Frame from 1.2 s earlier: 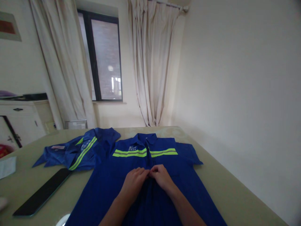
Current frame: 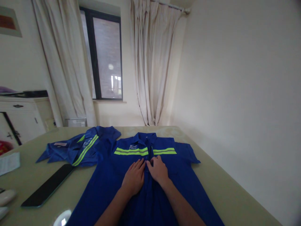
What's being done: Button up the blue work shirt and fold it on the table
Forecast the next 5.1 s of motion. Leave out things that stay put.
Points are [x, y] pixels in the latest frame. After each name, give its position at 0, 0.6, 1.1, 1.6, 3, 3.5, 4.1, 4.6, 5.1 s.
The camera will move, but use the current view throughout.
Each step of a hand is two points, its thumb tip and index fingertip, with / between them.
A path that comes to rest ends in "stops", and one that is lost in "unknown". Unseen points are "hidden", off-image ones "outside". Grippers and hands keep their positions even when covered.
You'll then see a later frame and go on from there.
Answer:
blue work shirt with reflective stripes: [147, 180] [148, 181] [148, 182] [148, 181] [147, 182] [147, 182] [147, 182] [149, 193] [149, 194]
left hand: [143, 171]/[147, 162] [144, 164]/[146, 163] [144, 162]/[147, 163] [145, 160]/[147, 161] [144, 161]/[145, 163] [144, 161]/[145, 162] [143, 164]/[146, 165] [145, 179]/[146, 166] [143, 163]/[147, 156]
right hand: [149, 162]/[150, 163] [151, 160]/[150, 161] [149, 164]/[147, 163] [148, 160]/[148, 162] [146, 165]/[146, 163] [146, 161]/[146, 161] [147, 161]/[146, 163] [145, 161]/[149, 163] [154, 154]/[150, 154]

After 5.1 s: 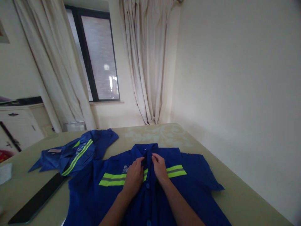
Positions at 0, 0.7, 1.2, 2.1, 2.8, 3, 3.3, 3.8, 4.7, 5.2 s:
blue work shirt with reflective stripes: [148, 198] [147, 196] [149, 200] [149, 201] [149, 201] [149, 202] [149, 202] [149, 202] [146, 193] [149, 179]
left hand: [141, 166]/[144, 158] [141, 163]/[142, 160] [143, 163]/[144, 161] [140, 161]/[144, 160] [143, 162]/[145, 160] [142, 159]/[143, 160] [143, 160]/[144, 162] [142, 162]/[145, 160] [136, 154]/[140, 150] [147, 175]/[148, 165]
right hand: [152, 155]/[148, 155] [148, 158]/[149, 159] [147, 159]/[147, 159] [147, 160]/[143, 161] [147, 161]/[145, 162] [147, 161]/[145, 162] [146, 161]/[145, 162] [146, 158]/[145, 161] [139, 168]/[140, 157] [145, 145]/[143, 143]

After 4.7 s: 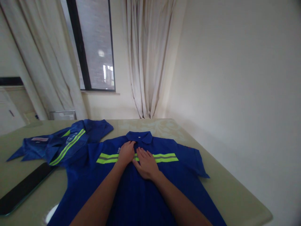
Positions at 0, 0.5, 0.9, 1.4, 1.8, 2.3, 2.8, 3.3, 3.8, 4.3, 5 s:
blue work shirt with reflective stripes: [140, 183] [144, 170] [142, 170] [146, 167] [145, 168] [145, 169] [144, 170] [142, 169] [141, 168] [144, 169] [146, 169]
left hand: [132, 146]/[136, 142] [143, 167]/[144, 157] [116, 153]/[115, 148] [115, 159]/[125, 150] [107, 162]/[114, 150] [98, 157]/[105, 148] [99, 156]/[100, 150] [92, 159]/[96, 149] [117, 158]/[117, 152] [124, 160]/[123, 151] [122, 160]/[121, 152]
right hand: [134, 160]/[136, 150] [141, 138]/[139, 136] [139, 161]/[141, 152] [139, 162]/[141, 152] [140, 160]/[142, 150] [140, 161]/[141, 153] [134, 149]/[133, 143] [123, 130]/[123, 130] [132, 135]/[132, 128] [185, 145]/[190, 144] [184, 142]/[188, 138]

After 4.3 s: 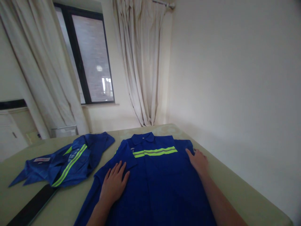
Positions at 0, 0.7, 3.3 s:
blue work shirt with reflective stripes: [150, 181] [151, 181] [148, 172]
left hand: [128, 173]/[125, 163] [126, 174]/[124, 165] [83, 172]/[86, 156]
right hand: [188, 150]/[193, 149] [187, 147]/[190, 143] [207, 140]/[196, 141]

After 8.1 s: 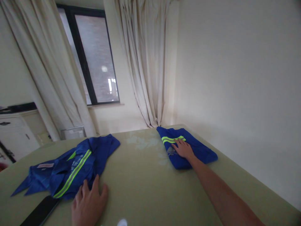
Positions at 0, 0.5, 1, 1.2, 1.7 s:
blue work shirt with reflective stripes: [187, 148] [186, 143] [185, 142] [185, 143] [184, 140]
blue work garment with stripes and white label: [71, 169] [95, 174] [126, 180] [117, 178] [144, 193]
right hand: [172, 144]/[174, 140] [177, 137]/[179, 138] [177, 140]/[180, 142] [180, 146]/[181, 146] [179, 162]/[177, 158]

